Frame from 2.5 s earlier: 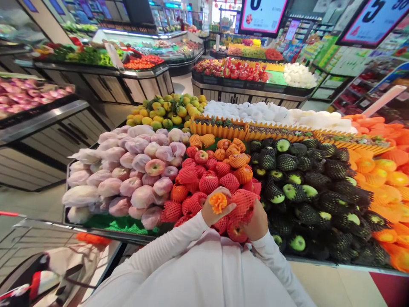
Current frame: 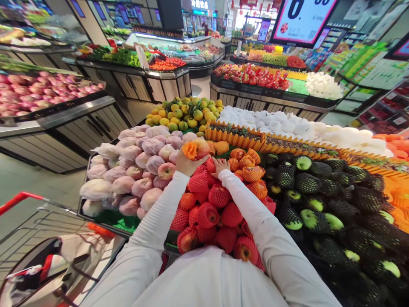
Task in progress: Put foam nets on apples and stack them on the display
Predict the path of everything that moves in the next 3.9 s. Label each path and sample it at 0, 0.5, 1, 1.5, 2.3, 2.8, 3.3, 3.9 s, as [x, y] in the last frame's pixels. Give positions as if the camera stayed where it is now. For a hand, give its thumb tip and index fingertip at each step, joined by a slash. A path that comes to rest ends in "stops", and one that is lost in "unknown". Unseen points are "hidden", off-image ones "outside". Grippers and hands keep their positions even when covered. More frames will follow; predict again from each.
red-yellow apple: hidden [213, 191] [279, 275] [287, 287] [328, 293] [291, 291] [251, 285] [193, 259]
orange foam net: hidden [193, 196] [223, 230] [261, 272] outside outside [242, 304] [189, 285]
red foam net: [212, 165] [220, 172] stops
red apple with yellow-green patch: [213, 166] [221, 170] stops
right hand: [211, 174]/[213, 157] [221, 180]/[215, 174] [298, 285]/[264, 252] [302, 304]/[273, 262] outside/[306, 268] [287, 304]/[274, 264] [249, 300]/[246, 263] [197, 297]/[197, 306]

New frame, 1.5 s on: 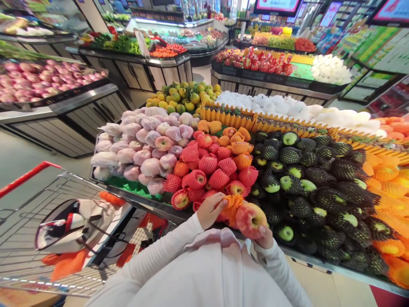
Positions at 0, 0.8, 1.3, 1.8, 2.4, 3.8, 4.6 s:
red-yellow apple: [251, 219] [282, 220] [253, 220] [223, 217] [179, 199] [211, 214] [219, 197]
orange foam net: [232, 209] [251, 235] [240, 236] [216, 230] [175, 215] [217, 219] [220, 198]
left hand: [228, 200]/[228, 206] [253, 233]/[246, 230] [249, 232]/[242, 222] [219, 219]/[223, 201] [175, 203]/[182, 187] [203, 227]/[218, 206] [216, 194]/[218, 188]
right hand: [260, 227]/[244, 206] [289, 227]/[270, 207] [251, 232]/[246, 209] [221, 226]/[220, 202] [180, 223]/[179, 224] [210, 202]/[215, 204] unknown

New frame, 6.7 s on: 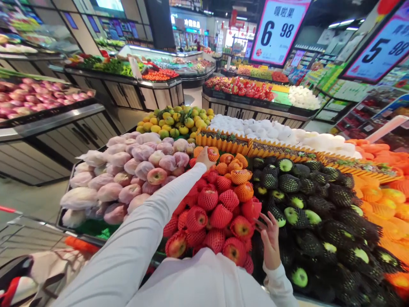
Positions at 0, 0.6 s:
red-yellow apple: [212, 154] [226, 163]
orange foam net: [210, 154] [226, 162]
left hand: [216, 163]/[209, 148] [227, 175]/[225, 158]
right hand: [263, 228]/[269, 213] [256, 218]/[264, 208]

